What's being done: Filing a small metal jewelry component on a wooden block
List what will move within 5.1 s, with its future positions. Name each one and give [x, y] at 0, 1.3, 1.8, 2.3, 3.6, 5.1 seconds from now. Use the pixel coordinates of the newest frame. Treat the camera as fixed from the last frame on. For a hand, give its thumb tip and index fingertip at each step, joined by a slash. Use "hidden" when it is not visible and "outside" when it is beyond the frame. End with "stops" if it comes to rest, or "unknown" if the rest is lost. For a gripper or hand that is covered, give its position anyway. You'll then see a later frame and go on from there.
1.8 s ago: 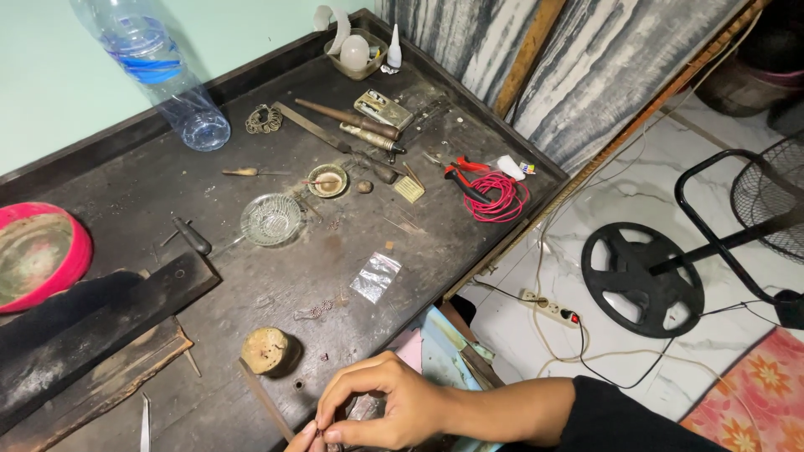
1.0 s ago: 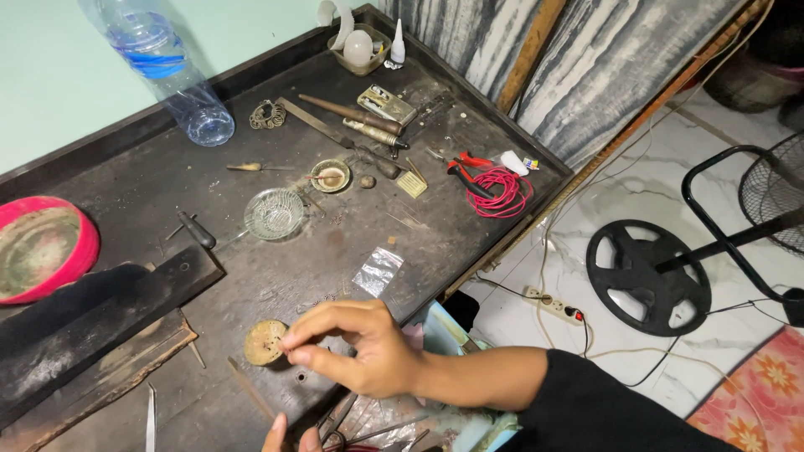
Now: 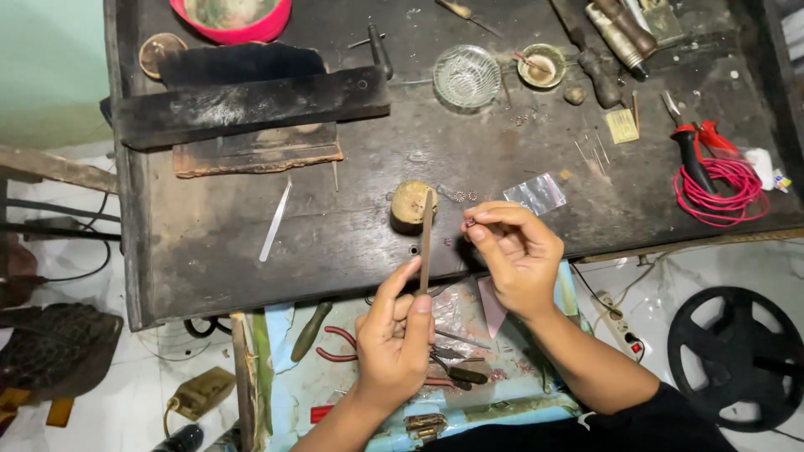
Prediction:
flat metal hand file: [426, 249] [416, 211] [421, 193] [424, 181] [425, 185] [422, 177]
small metal jewelry component: [469, 223] [436, 211] stops
left hand: [424, 301]/[416, 260] [422, 263]/[422, 226] [418, 239]/[418, 210] [422, 229]/[422, 200] [428, 237]/[428, 211] [425, 226]/[423, 197]
right hand: [474, 229]/[481, 223] [436, 208]/[441, 212] [438, 206]/[444, 215] stops

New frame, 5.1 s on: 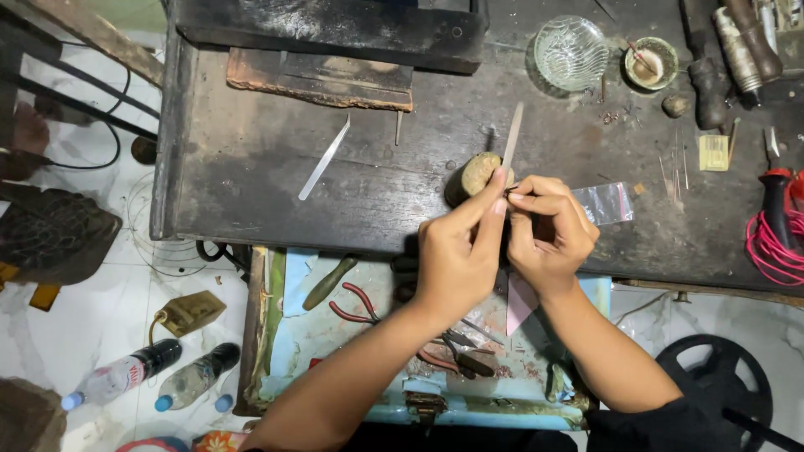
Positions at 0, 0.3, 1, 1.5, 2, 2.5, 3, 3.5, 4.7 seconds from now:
flat metal hand file: [509, 149] [493, 208] [508, 149] [507, 151] [495, 162] [491, 172] [491, 194] [488, 215] [508, 151]
left hand: [496, 205]/[504, 172] [481, 265]/[487, 233] [495, 206]/[500, 174] [493, 212]/[497, 181] [483, 225]/[487, 190] [479, 241]/[486, 206] [480, 260]/[482, 225] [485, 271]/[480, 234] [485, 222]/[489, 192]

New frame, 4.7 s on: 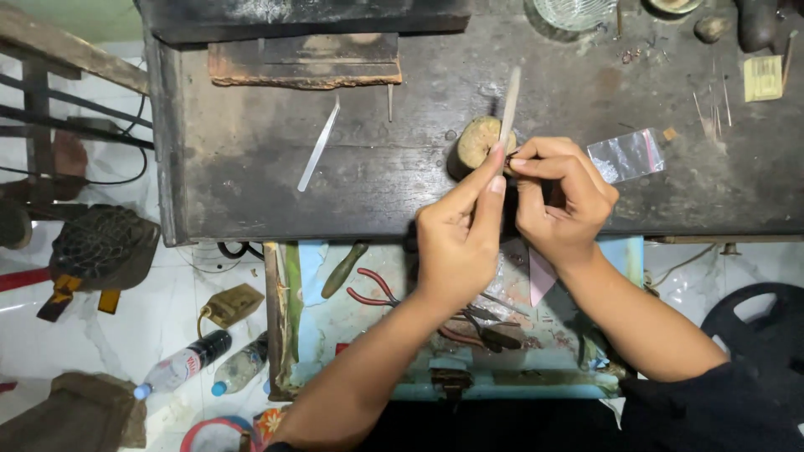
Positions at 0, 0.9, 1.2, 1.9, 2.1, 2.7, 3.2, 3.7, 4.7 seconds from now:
flat metal hand file: [507, 116] [502, 123] [499, 173] [502, 114] [496, 154] [499, 163] [487, 155] [492, 166] [493, 134]
left hand: [490, 196]/[491, 164] [496, 190]/[493, 156] [492, 236]/[492, 201] [494, 192]/[492, 158] [492, 225]/[491, 189] [492, 229]/[495, 195] [478, 227]/[481, 193] [483, 238]/[485, 203] [489, 201]/[487, 164]

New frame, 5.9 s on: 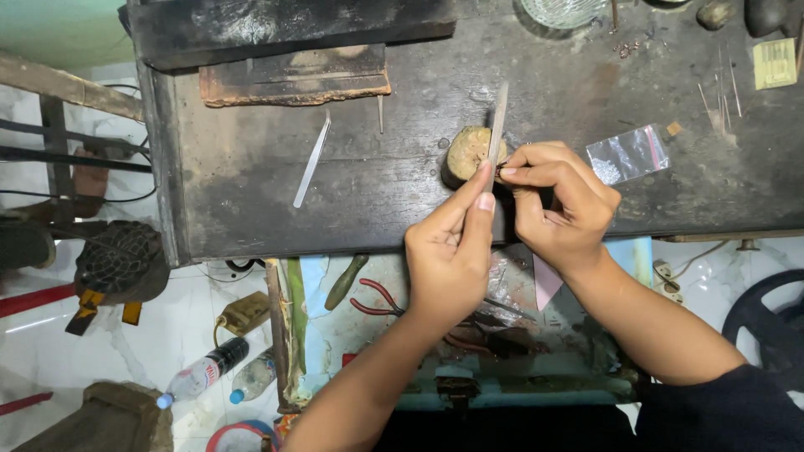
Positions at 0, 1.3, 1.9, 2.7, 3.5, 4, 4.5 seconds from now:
flat metal hand file: [496, 133] [490, 194] [501, 209] [483, 167] [484, 209] [485, 212] [489, 192]
small metal jewelry component: [500, 171] [525, 278] [531, 280] [518, 245] [501, 173] stops
left hand: [483, 204]/[485, 170] [507, 275]/[501, 259] [513, 286]/[516, 271] [496, 257]/[488, 224] [475, 270]/[477, 227] [482, 275]/[479, 230] [486, 255]/[485, 210]
right hand: [512, 158]/[506, 178] [533, 280]/[537, 274] [536, 282]/[537, 271] [523, 249]/[528, 239] [514, 169]/[509, 180] [521, 171]/[510, 181] [521, 168]/[512, 181]

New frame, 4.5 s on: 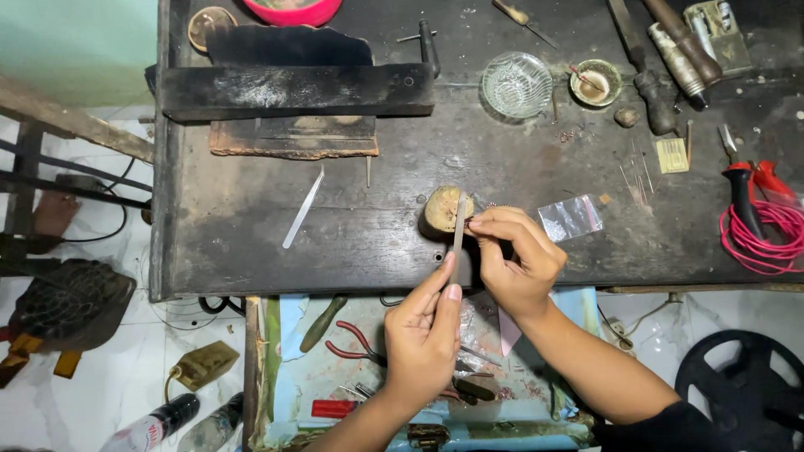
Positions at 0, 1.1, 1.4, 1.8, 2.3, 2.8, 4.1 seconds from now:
flat metal hand file: [459, 237] [451, 211] [460, 224] [458, 241] [449, 228] [452, 210] [458, 209]
left hand: [456, 291]/[455, 253] [453, 263]/[449, 228] [461, 279]/[451, 245] [461, 299]/[452, 259] [449, 283]/[444, 245] [445, 265]/[447, 228] [462, 262]/[459, 228]

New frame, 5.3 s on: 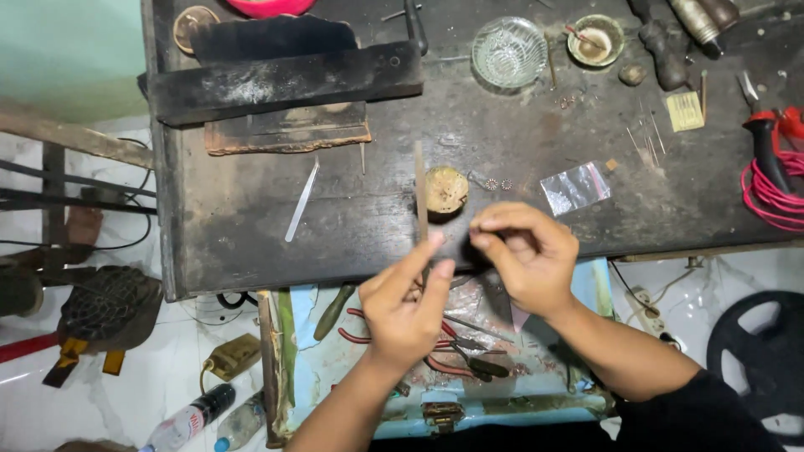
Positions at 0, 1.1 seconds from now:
flat metal hand file: [421, 196] [435, 223]
small metal jewelry component: [476, 230] [472, 279]
left hand: [448, 266]/[441, 239] [463, 288]/[459, 276]
right hand: [475, 232]/[482, 227] [481, 285]/[479, 274]

